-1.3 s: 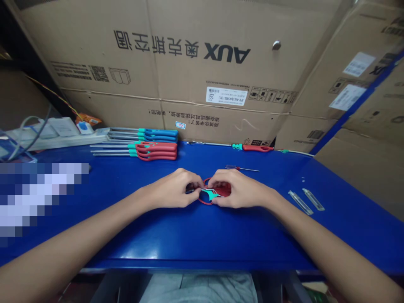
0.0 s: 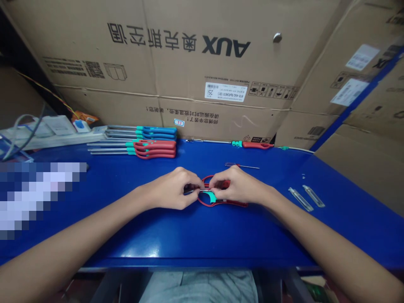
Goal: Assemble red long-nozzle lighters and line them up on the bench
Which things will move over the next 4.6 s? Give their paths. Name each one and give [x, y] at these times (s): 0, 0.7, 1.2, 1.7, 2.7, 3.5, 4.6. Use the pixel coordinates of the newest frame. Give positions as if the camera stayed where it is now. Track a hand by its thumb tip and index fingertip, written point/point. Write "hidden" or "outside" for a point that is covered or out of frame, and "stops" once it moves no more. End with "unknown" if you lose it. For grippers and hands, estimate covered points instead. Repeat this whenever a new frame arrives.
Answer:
open red lighter body with green trigger and metal nozzle: [214, 197] [215, 197] [214, 188] [214, 184] [213, 189] [213, 194] [212, 194]
left hand: [196, 192]/[205, 195] [190, 194]/[195, 194] [190, 186]/[197, 186] [195, 186]/[195, 190] [195, 190]/[195, 191] stops
right hand: [215, 194]/[211, 195] [215, 190]/[209, 191] [214, 181]/[207, 185] [215, 180]/[213, 183] [214, 184]/[210, 184] [214, 189]/[208, 190] [215, 189]/[210, 191]

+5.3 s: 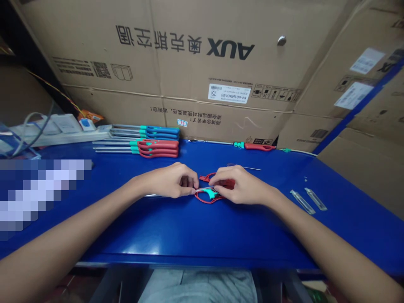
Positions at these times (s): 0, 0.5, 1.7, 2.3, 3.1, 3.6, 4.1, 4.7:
left hand: [196, 193]/[198, 193] [196, 192]/[200, 194] [196, 191]/[203, 195] [194, 192]/[199, 192] [190, 191]/[198, 193] [190, 191]/[197, 192] [187, 196]/[192, 191] [186, 191]/[190, 192]

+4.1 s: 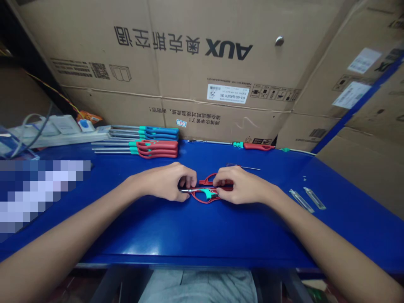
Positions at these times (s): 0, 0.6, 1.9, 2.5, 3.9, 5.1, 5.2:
open red lighter body with green trigger and metal nozzle: [211, 194] [212, 194] [213, 195] [207, 193] [205, 200] stops
clear plastic lighter fuel tank: [301, 201] [301, 201] [301, 201] [270, 180] [223, 186] [220, 187] [219, 187]
left hand: [186, 196]/[191, 191] [185, 191]/[190, 192] [185, 191]/[188, 194] [194, 195]/[195, 186] [204, 194]/[207, 196] stops
right hand: [219, 190]/[214, 191] [220, 191]/[215, 192] [277, 156]/[273, 157] [261, 174]/[260, 180] [216, 195]/[212, 189] [216, 188]/[213, 188] [215, 188]/[213, 190]

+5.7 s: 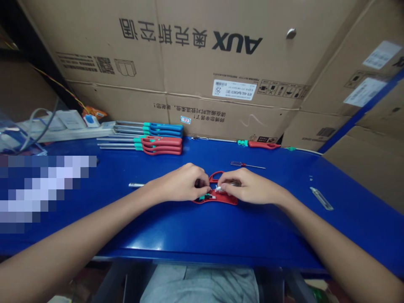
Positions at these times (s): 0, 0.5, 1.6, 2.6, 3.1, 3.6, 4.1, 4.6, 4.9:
right hand: [222, 187]/[220, 193] [219, 187]/[220, 195] [220, 194]/[216, 198] [220, 194]/[214, 195] [218, 194]/[213, 196] stops

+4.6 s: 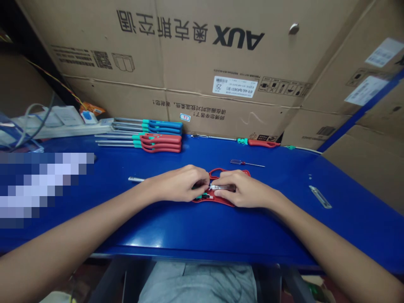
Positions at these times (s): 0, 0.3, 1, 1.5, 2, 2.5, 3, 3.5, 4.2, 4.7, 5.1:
left hand: [207, 187]/[207, 192] [206, 188]/[207, 192] [206, 188]/[207, 193] [206, 188]/[207, 192] [210, 189]/[209, 190] [207, 188]/[207, 189] [209, 185]/[208, 189] [209, 192]/[206, 198] [210, 194]/[209, 198] [208, 202]/[210, 198] [206, 203]/[209, 200]

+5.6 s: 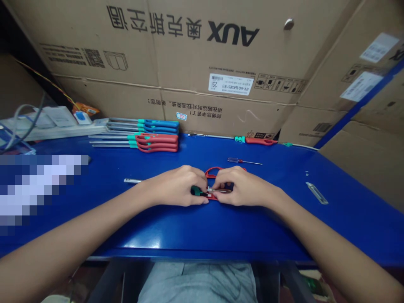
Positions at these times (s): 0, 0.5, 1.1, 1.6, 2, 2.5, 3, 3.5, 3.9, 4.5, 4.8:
left hand: [208, 201]/[208, 198] [208, 201]/[204, 191] [207, 196]/[205, 187] stops
right hand: [217, 194]/[216, 196] [219, 195]/[216, 194] [219, 193]/[222, 195] [219, 193]/[222, 195] [219, 192]/[225, 196] [216, 190]/[220, 195] [217, 190]/[221, 196] [217, 191]/[221, 198] [217, 192]/[220, 199] [217, 190]/[218, 196] [220, 192]/[218, 194]

